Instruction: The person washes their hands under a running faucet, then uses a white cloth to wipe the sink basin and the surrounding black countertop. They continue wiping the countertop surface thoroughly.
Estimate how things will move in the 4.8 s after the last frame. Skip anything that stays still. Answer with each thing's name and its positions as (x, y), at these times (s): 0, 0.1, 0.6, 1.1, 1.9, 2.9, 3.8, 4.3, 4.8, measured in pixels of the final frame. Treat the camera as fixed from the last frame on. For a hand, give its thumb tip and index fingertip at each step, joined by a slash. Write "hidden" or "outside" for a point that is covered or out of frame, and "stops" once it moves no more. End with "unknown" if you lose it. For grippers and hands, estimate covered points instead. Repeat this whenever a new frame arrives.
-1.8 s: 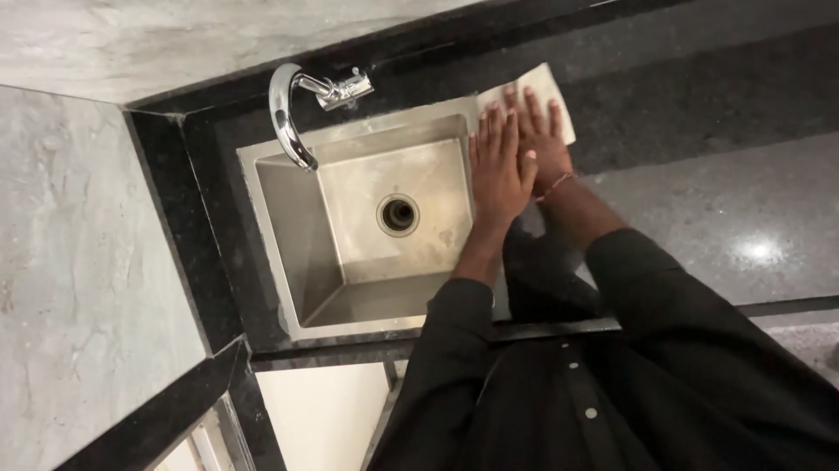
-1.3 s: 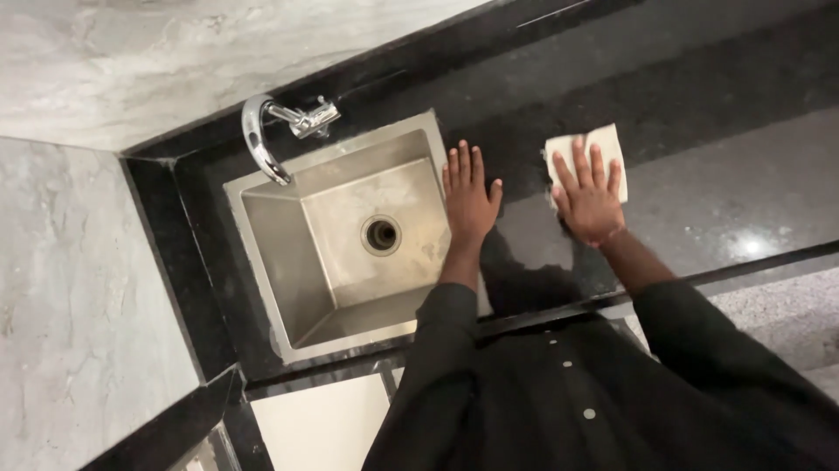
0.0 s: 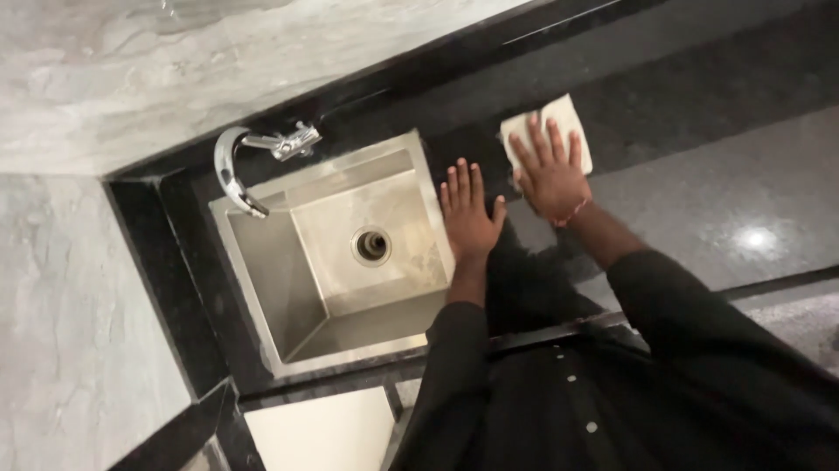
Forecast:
folded white cloth: (545, 140) (558, 168) (587, 250) (550, 177) (576, 125) (612, 142) (663, 154) (688, 219) (693, 124)
left hand: (501, 196)/(473, 164) (501, 196)/(473, 165) (498, 194)/(470, 164) (492, 187)/(476, 159) (485, 187)/(471, 155) (560, 173)/(538, 139) (554, 177)/(535, 142) (580, 171)/(562, 135) (634, 151)/(616, 112)
right hand: (517, 173)/(514, 135) (528, 199)/(526, 161) (553, 274)/(555, 239) (520, 208)/(517, 172) (542, 150)/(546, 110) (575, 170)/(580, 129) (620, 175)/(630, 134) (646, 234)/(663, 196) (650, 152)/(661, 108)

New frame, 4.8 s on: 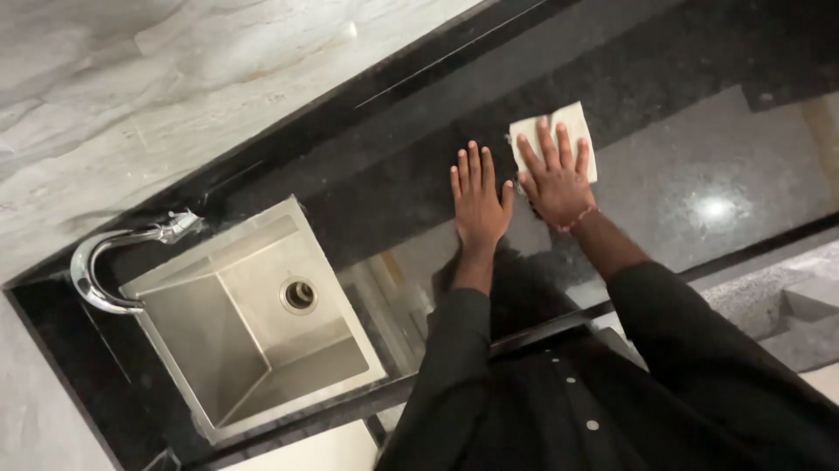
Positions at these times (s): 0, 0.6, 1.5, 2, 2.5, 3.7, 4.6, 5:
folded white cloth: (553, 149) (533, 75) (598, 227) (568, 110) (546, 62) (613, 137) (610, 76) (647, 188)
left hand: (508, 181)/(483, 147) (505, 176)/(481, 144) (517, 175)/(492, 145) (516, 161)/(487, 135) (516, 161)/(488, 136) (550, 140)/(521, 111) stops
right hand: (522, 179)/(523, 138) (502, 112)/(499, 70) (565, 253)/(567, 215) (538, 144)/(536, 104) (517, 99)/(514, 58) (577, 162)/(592, 119) (577, 101)/(583, 57) (610, 208)/(621, 167)

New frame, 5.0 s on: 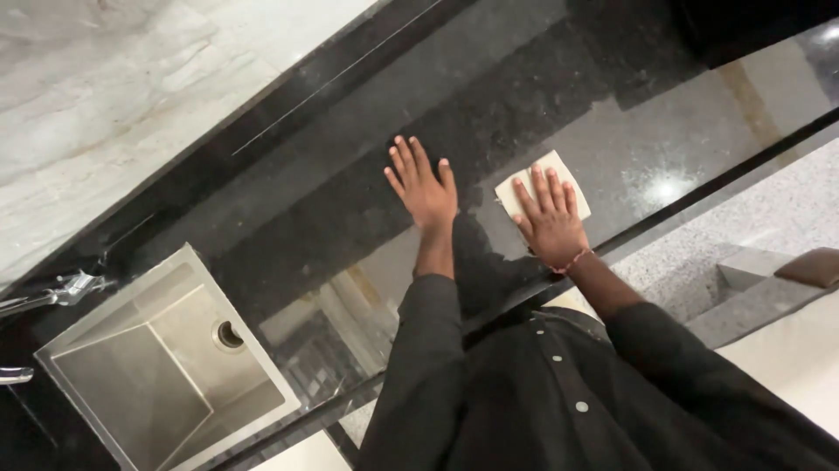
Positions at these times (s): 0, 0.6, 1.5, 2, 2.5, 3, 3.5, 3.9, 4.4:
folded white cloth: (543, 194) (508, 107) (517, 97) (563, 176) (514, 62) (480, 15) (579, 135) (586, 178) (541, 55)
left hand: (446, 159)/(416, 135) (461, 146)/(433, 120) (461, 145)/(434, 117) (484, 132)/(458, 105) (481, 131)/(452, 107) (475, 133)/(447, 107) (480, 139)/(454, 114) (502, 135)/(470, 113) (506, 127)/(473, 104)
right hand: (514, 215)/(517, 176) (482, 138)/(483, 95) (492, 124)/(492, 83) (534, 198)/(537, 159) (488, 92)/(489, 49) (458, 43)/(455, 2) (549, 160)/(552, 119) (558, 199)/(562, 159) (516, 87)/(516, 46)

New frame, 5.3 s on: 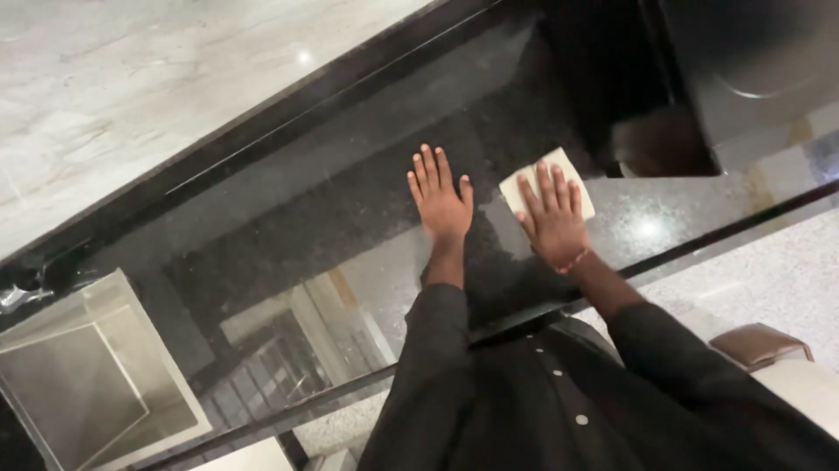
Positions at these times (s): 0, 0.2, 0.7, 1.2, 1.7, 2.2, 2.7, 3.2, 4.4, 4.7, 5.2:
folded white cloth: (547, 192) (555, 224) (542, 183) (498, 60) (521, 117) (570, 177) (517, 146) (475, 93) (503, 196) (458, 119) (469, 179)
left hand: (465, 174)/(438, 147) (471, 172)/(445, 145) (474, 177)/(447, 150) (471, 173)/(445, 147) (472, 174)/(445, 148) (588, 189)/(559, 192) (546, 267)/(520, 236) (455, 192)/(411, 147) (423, 219)/(390, 194) stops
right hand: (517, 213)/(522, 174) (526, 243)/(531, 206) (512, 206)/(517, 167) (471, 85)/(474, 42) (494, 136)/(500, 96) (520, 190)/(530, 161) (484, 173)/(489, 135) (446, 115)/(450, 74) (478, 219)/(478, 181) (434, 144)/(435, 104) (448, 207)/(444, 170)

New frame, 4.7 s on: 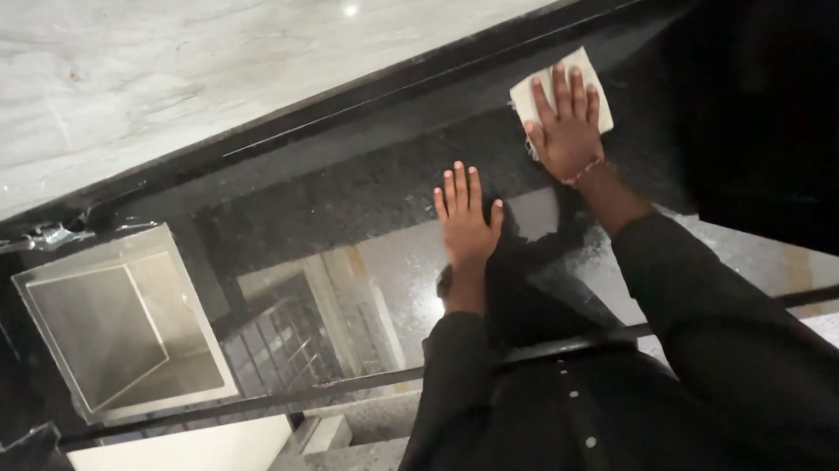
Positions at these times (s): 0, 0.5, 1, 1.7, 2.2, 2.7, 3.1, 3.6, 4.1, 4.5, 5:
folded white cloth: (561, 101) (557, 169) (578, 270) (517, 124) (506, 131) (541, 261) (541, 262) (482, 138) (474, 165) (510, 271) (485, 218)
left hand: (499, 199)/(471, 168) (496, 199)/(472, 167) (481, 207)/(452, 176) (479, 205)/(449, 175) (483, 209)/(448, 176) (461, 218)/(426, 186) (454, 223)/(424, 193) (448, 223)/(418, 193) (442, 223)/(419, 190) (431, 223)/(414, 193) (417, 222)/(398, 194)
right hand: (528, 124)/(538, 80) (526, 194)/(531, 153) (543, 287)/(552, 250) (488, 153)/(491, 109) (477, 159)/(478, 117) (513, 278)/(517, 243) (511, 279)/(517, 243) (456, 162)/(458, 122) (450, 189)/(449, 150) (484, 287)/(486, 252) (461, 239)/(460, 202)

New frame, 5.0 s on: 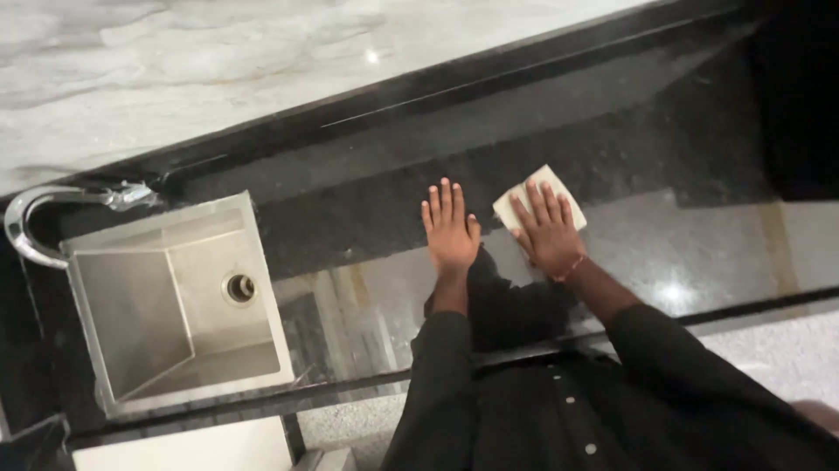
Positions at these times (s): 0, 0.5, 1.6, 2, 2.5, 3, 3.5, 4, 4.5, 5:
folded white cloth: (540, 209) (496, 111) (551, 276) (505, 179) (477, 142) (501, 263) (491, 251) (451, 145) (457, 192) (485, 281)
left hand: (470, 213)/(454, 182) (471, 212)/(453, 180) (455, 224)/(431, 193) (451, 223)/(428, 193) (448, 226)/(426, 194) (437, 225)/(414, 196) (429, 228)/(405, 202) (430, 233)/(406, 205) (429, 233)/(405, 200) (413, 236)/(393, 209)
right hand: (514, 230)/(514, 193) (471, 137)/(470, 99) (520, 291)/(527, 255) (480, 201)/(482, 165) (451, 165)/(452, 127) (477, 283)/(477, 249) (466, 270)/(466, 234) (427, 169)/(426, 133) (434, 213)/(431, 177) (460, 299)/(461, 265)

